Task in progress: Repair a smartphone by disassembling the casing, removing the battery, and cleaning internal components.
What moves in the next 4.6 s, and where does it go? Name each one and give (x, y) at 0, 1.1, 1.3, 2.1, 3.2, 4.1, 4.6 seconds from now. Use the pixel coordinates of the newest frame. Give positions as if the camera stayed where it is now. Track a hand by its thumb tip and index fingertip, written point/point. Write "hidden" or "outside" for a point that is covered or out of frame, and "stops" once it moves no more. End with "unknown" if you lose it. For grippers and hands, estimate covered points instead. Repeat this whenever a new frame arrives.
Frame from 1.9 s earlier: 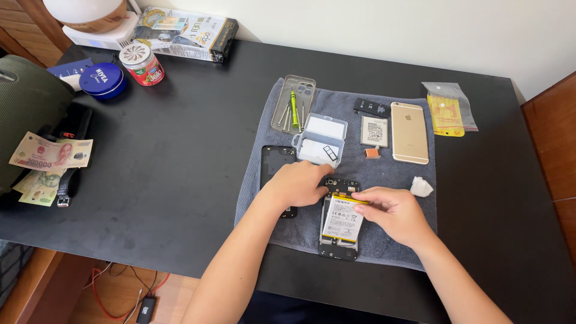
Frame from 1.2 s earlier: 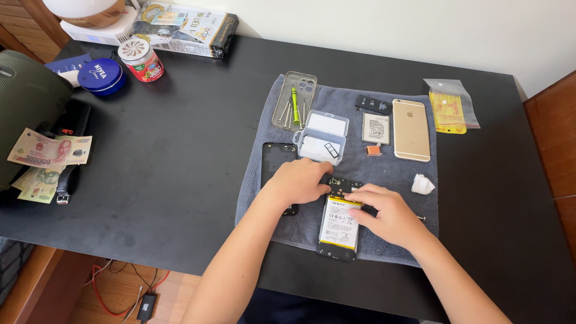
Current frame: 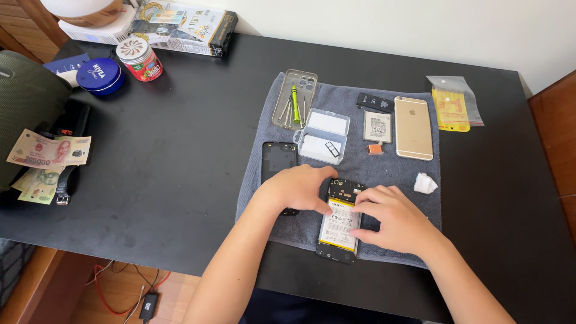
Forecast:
black smartphone body: (340, 221) (342, 221) (347, 219) (365, 188) (348, 209) stops
white battery with yellow edges: (340, 225) (342, 224) (346, 223) (365, 198) (348, 213) (348, 218) (348, 218)
dark phone back cover: (279, 165) (279, 165) (279, 165) (279, 165) (279, 179) (292, 205) (332, 210)
left hand: (330, 210)/(334, 174) (333, 209)/(331, 172) (351, 207)/(337, 176) (361, 181)/(358, 184) (267, 160)/(256, 153) (295, 175)/(297, 162) (335, 184)/(328, 168)
right hand: (357, 232)/(355, 215) (349, 240)/(359, 194) (351, 236)/(363, 188) (375, 189)/(364, 185) (354, 205)/(357, 218) (352, 220)/(351, 220) (364, 214)/(359, 207)

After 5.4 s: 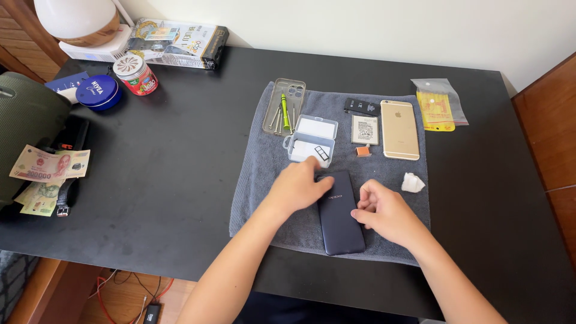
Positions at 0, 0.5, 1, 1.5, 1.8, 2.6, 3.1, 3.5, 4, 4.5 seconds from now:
black smartphone body: (341, 214) (342, 216) (339, 212) (341, 215) (348, 209) (354, 208) (357, 198) (353, 202) (346, 200) (355, 206)
dark phone back cover: (340, 212) (341, 214) (338, 212) (341, 214) (348, 210) (353, 211) (356, 200) (353, 204) (345, 203) (354, 207)
left hand: (334, 182)/(318, 171) (326, 183)/(311, 172) (334, 181)/(318, 174) (328, 181)/(318, 177) (339, 184)/(340, 176) (353, 204)/(357, 192) (348, 194)/(353, 185) (346, 201)/(348, 197) (318, 196)/(314, 193) (347, 204)/(333, 205)
right hand: (357, 215)/(363, 204) (353, 217)/(361, 203) (350, 215)/(356, 195) (348, 215)/(355, 188) (360, 182)/(357, 175) (360, 211)/(367, 208) (371, 205)/(372, 200) (366, 208)/(369, 206) (365, 206)/(367, 202) (365, 211)/(367, 207)

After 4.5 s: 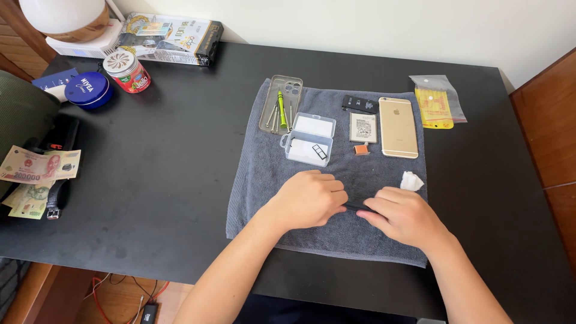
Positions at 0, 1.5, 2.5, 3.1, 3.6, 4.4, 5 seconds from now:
black smartphone body: (354, 206) (365, 224) (368, 232) (354, 202) (373, 199) (371, 215) (356, 210)
dark phone back cover: (353, 208) (364, 226) (368, 233) (354, 206) (373, 201) (371, 217) (354, 212)
left hand: (346, 205)/(331, 206) (362, 233)/(364, 221) (371, 241)/(366, 228) (345, 197)/(343, 192) (360, 215)/(354, 202) (363, 219)/(355, 209) (358, 215)/(361, 173)
right hand: (364, 211)/(365, 207) (371, 231)/(371, 223) (367, 240)/(367, 225) (358, 218)/(375, 224) (378, 206)/(391, 209) (373, 220)/(376, 211) (365, 222)/(374, 231)

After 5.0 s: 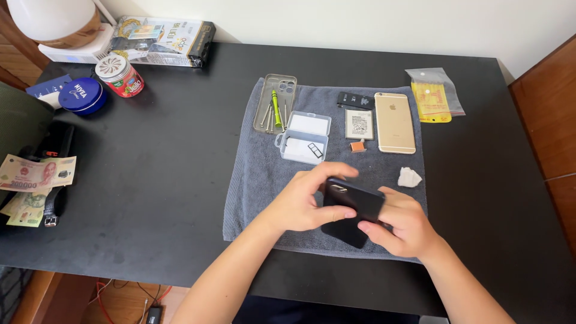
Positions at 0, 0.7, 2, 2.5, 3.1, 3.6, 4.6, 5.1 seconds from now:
black smartphone body: (352, 209) (340, 218) (363, 220) (363, 220) (364, 231) (362, 217) (356, 210) (338, 199)
dark phone back cover: (350, 211) (340, 220) (362, 221) (363, 222) (364, 233) (362, 219) (356, 212) (338, 204)
left hand: (354, 214)/(356, 171) (333, 209)/(331, 206) (360, 218)/(358, 214) (359, 221)/(351, 219) (364, 237)/(360, 232) (355, 222)/(348, 213) (332, 213)/(322, 210) (328, 203)/(323, 193)
right hand: (362, 220)/(372, 229) (350, 228)/(383, 234) (356, 226)/(374, 219) (359, 224)/(365, 218) (357, 228)/(360, 224) (369, 222)/(366, 219) (382, 216)/(376, 214) (360, 216)/(371, 216)

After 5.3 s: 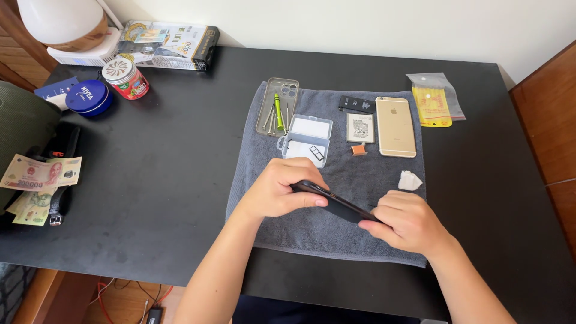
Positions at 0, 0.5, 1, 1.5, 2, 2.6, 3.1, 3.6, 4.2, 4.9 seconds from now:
black smartphone body: (340, 203) (312, 213) (297, 206) (293, 205) (295, 204) (307, 206) (330, 206) stops
dark phone back cover: (340, 208) (310, 215) (295, 208) (292, 207) (294, 206) (305, 208) (328, 207) stops
black SIM card tray: (316, 153) (316, 153) (316, 153) (308, 156) (306, 151) (321, 186) (346, 191) (340, 195) (338, 193) (345, 198)
left hand: (329, 205)/(326, 194) (312, 201)/(302, 203) (299, 192)/(288, 195) (298, 191)/(290, 192) (300, 189)/(292, 190) (310, 193)/(314, 189) (323, 198)/(327, 192) (323, 199)/(329, 191) (325, 199)/(332, 189) (328, 201)/(337, 190)
right hand: (363, 220)/(375, 221) (347, 234)/(349, 228) (320, 155)/(319, 156) (323, 154)/(317, 151) (320, 151)/(315, 149) (342, 183)/(340, 182) (357, 193)/(356, 195) (350, 194)/(345, 200) (343, 196)/(342, 200) (359, 200)/(353, 198)

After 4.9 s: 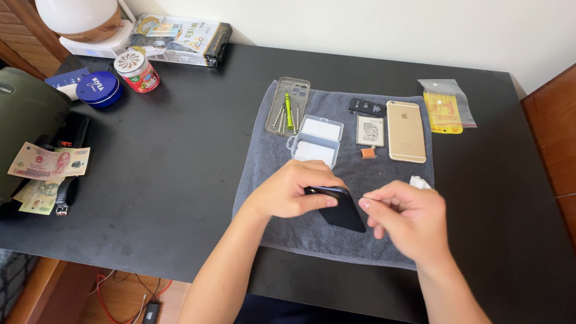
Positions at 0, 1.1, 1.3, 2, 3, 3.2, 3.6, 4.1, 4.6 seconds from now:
black smartphone body: (340, 208) (327, 206) (328, 206) (329, 205) (330, 210) (332, 212) (343, 221) (359, 219) (347, 209)
dark phone back cover: (338, 210) (326, 207) (327, 207) (327, 207) (328, 211) (330, 214) (341, 222) hidden hidden
black SIM card tray: (359, 200) (348, 189) (348, 192) (349, 194) (338, 199) hidden hidden hidden hidden
left hand: (339, 202)/(349, 191) (324, 197)/(332, 187) (325, 197)/(333, 188) (325, 198)/(332, 189) (329, 203)/(338, 194) (327, 207)/(337, 196) (325, 202)/(332, 190) (339, 191)/(349, 166) (334, 186)/(340, 165)
right hand: (370, 203)/(364, 200) (364, 193)/(360, 190) (365, 197)/(358, 194) (365, 199)/(359, 197) (341, 201)/(342, 201) (335, 207)/(326, 194) (344, 241)/(324, 203) (351, 220)/(351, 165) (354, 204)/(357, 171)

